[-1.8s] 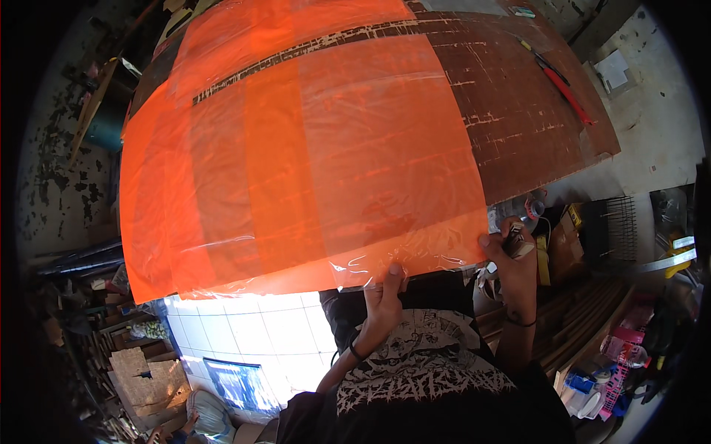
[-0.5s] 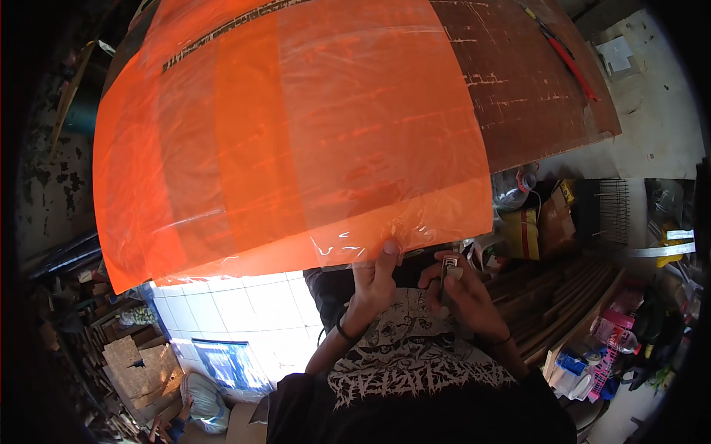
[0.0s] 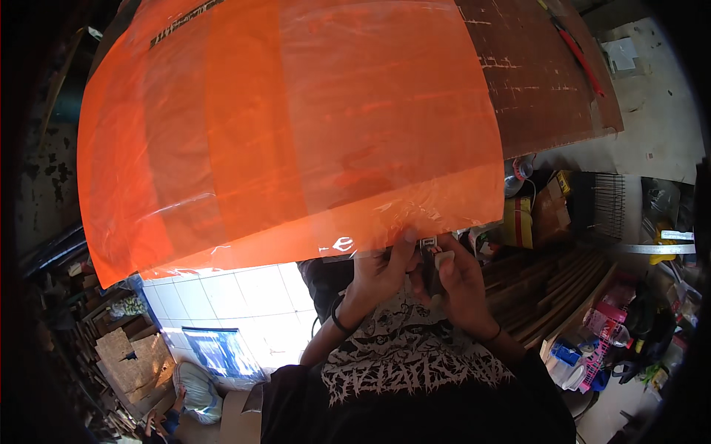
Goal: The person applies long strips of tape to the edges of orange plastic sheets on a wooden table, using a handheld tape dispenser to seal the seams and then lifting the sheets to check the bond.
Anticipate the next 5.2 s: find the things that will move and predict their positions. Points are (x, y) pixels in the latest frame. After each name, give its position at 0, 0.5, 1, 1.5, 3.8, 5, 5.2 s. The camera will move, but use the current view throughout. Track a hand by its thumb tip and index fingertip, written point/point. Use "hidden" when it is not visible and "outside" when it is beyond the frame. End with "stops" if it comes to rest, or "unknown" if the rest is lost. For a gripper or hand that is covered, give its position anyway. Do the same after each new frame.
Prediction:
orange sheet with clear plastic overlay: (306, 117) (302, 122) (301, 127) (298, 127) (326, 125) (301, 125) (262, 100)
small metal stapler: (430, 261) (432, 260) (431, 260) (430, 258) (498, 240) (527, 202) (576, 44)
left hand: (404, 229)/(414, 229) (411, 229)/(421, 229) (413, 228)/(425, 229) (414, 232)/(426, 227) (345, 301)/(339, 266) (305, 311)/(317, 300) (150, 278)/(165, 228)
right hand: (443, 258)/(418, 241) (443, 240)/(423, 226) (440, 238)/(423, 224) (436, 238)/(422, 224) (469, 221)/(493, 203) (535, 156)/(533, 145) outside

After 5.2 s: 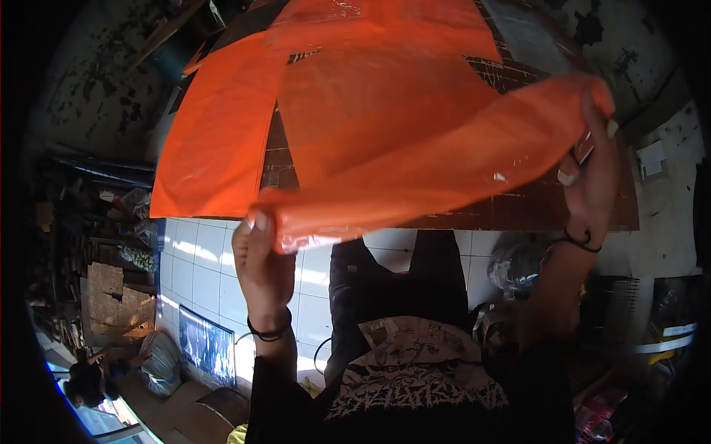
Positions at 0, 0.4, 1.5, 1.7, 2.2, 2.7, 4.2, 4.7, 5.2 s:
orange sheet with clear plastic overlay: (405, 139) outside outside (428, 20) (408, 105) (398, 125) (402, 148) stops
small metal stapler: (584, 148) (627, 17) (638, 38) (560, 130) (541, 229) (556, 237) (504, 267) (504, 273) (467, 304)

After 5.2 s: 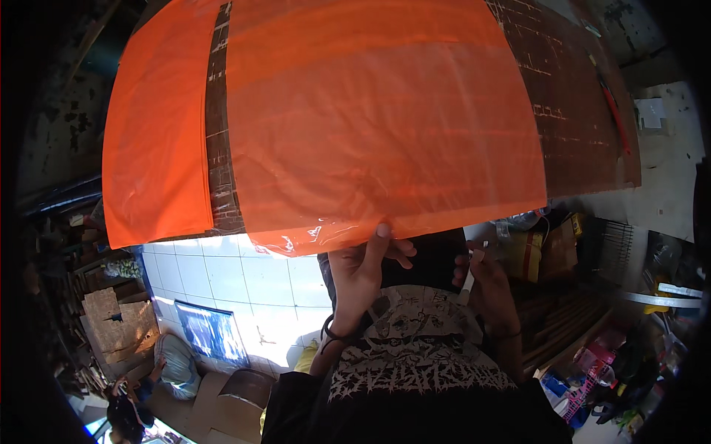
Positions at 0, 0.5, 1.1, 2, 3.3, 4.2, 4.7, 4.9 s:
orange sheet with clear plastic overlay: (378, 100) (367, 108) (371, 113) (368, 105) (384, 99) (364, 115) (372, 112) (377, 115)
small metal stapler: (473, 266) (459, 258) (428, 262) (431, 262) (435, 257) (433, 261) (489, 244) (533, 232)
left hand: (378, 220)/(394, 224) (317, 238)/(355, 242) (358, 232)/(379, 231) (387, 228)/(397, 226) (378, 226)/(398, 231) (397, 233)/(420, 234) (403, 229)/(410, 226) (393, 231)/(399, 230)
right hand: (482, 250)/(469, 239) (470, 246)/(450, 240) (438, 252)/(419, 241) (446, 240)/(424, 241) (438, 239)/(419, 235) (443, 237)/(421, 224) (472, 226)/(472, 219) (521, 209)/(523, 207)

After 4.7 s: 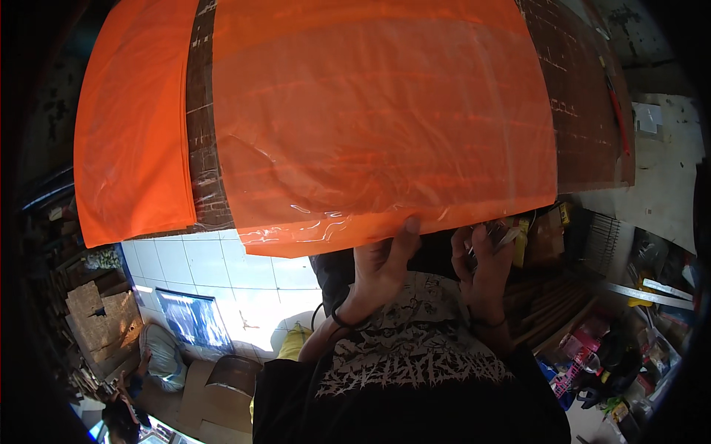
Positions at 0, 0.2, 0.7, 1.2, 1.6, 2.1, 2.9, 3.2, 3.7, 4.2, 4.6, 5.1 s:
orange sheet with clear plastic overlay: (378, 89) (381, 92) (387, 92) (378, 98) (378, 102) (369, 104) (366, 114) (366, 114) (366, 113) (365, 111) (369, 103) (382, 84)
small metal stapler: (497, 236) (537, 225) (567, 220) (565, 215) (480, 259) (435, 269) (434, 263) (434, 264) (432, 263) (432, 262) (433, 256) (572, 138)
left hand: (409, 220)/(416, 216) (398, 222)/(404, 220) (365, 226)/(378, 225) (327, 232)/(352, 235) (398, 231)/(404, 229) (412, 234)/(423, 229) (416, 233)/(430, 230) (417, 234)/(431, 231) (416, 234)/(431, 230) (418, 232)/(432, 230) (413, 233)/(425, 230) (376, 238)/(390, 240)
right hand: (481, 218)/(477, 209) (527, 202)/(527, 199) (550, 196)/(558, 196) (549, 195)/(554, 197) (511, 236)/(478, 225) (451, 248)/(429, 225) (449, 242)/(431, 224) (449, 242)/(431, 223) (446, 242)/(429, 226) (445, 238)/(431, 222) (458, 238)/(436, 226) (567, 124)/(563, 111)

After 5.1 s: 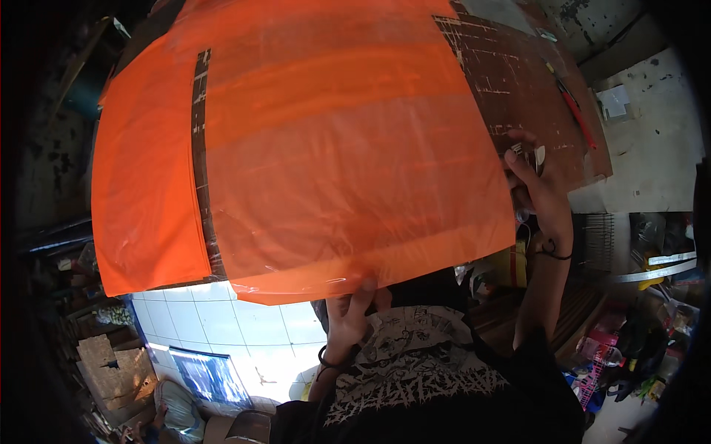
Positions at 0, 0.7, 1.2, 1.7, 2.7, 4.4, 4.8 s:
orange sheet with clear plastic overlay: (350, 150) (476, 109) (417, 113) (415, 124) (411, 128) (416, 133) (419, 127)
small metal stapler: (526, 155) (616, 198) (504, 242) (430, 281) (418, 286) (576, 220) (593, 197)
left hand: (361, 277)/(374, 278) (342, 120)/(349, 102) (286, 248)/(239, 226) (360, 266)/(376, 257) (397, 255)/(410, 253) (361, 276)/(371, 282) (307, 277)/(329, 284)
right hand: (515, 145)/(515, 133) (608, 171)/(615, 167) (487, 237)/(493, 210) (439, 268)/(422, 260) (423, 257)/(406, 250) (570, 200)/(566, 211) (587, 175)/(586, 185)

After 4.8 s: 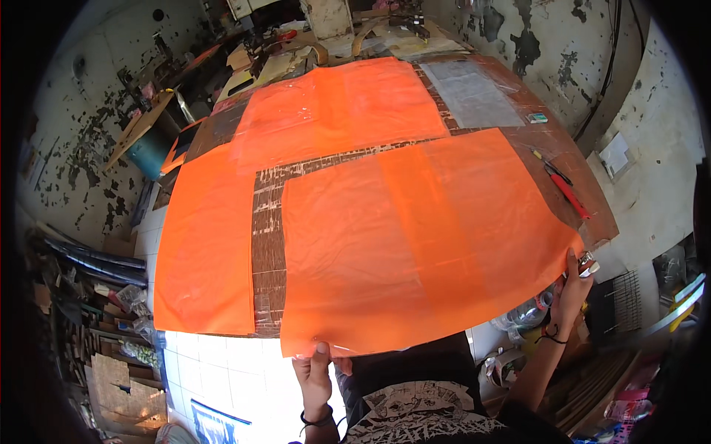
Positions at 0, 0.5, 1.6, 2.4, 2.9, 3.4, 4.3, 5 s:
orange sheet with clear plastic overlay: (417, 239) (381, 75) (338, 113) stops
small metal stapler: (585, 265) (595, 27) (471, 154) (454, 164) (461, 156) (562, 136) (554, 133) (552, 135)
clear plastic sheet: (211, 239) hidden (206, 245) (285, 212) (385, 213) (524, 138) (523, 144) (524, 148)
left hand: (320, 340)/(336, 349) (191, 57)/(218, 67) (247, 310)/(210, 272) (278, 253)/(277, 245) (370, 289)/(368, 259) (244, 305)/(230, 284) (210, 307)/(210, 306) (200, 284)/(201, 292)
right hand: (576, 246)/(578, 255) (570, 8)/(570, 10) (460, 147)/(470, 145) (440, 160)/(439, 171) (440, 167)/(449, 164) (547, 124)/(547, 127) (540, 131)/(540, 134) (541, 133)/(540, 138)

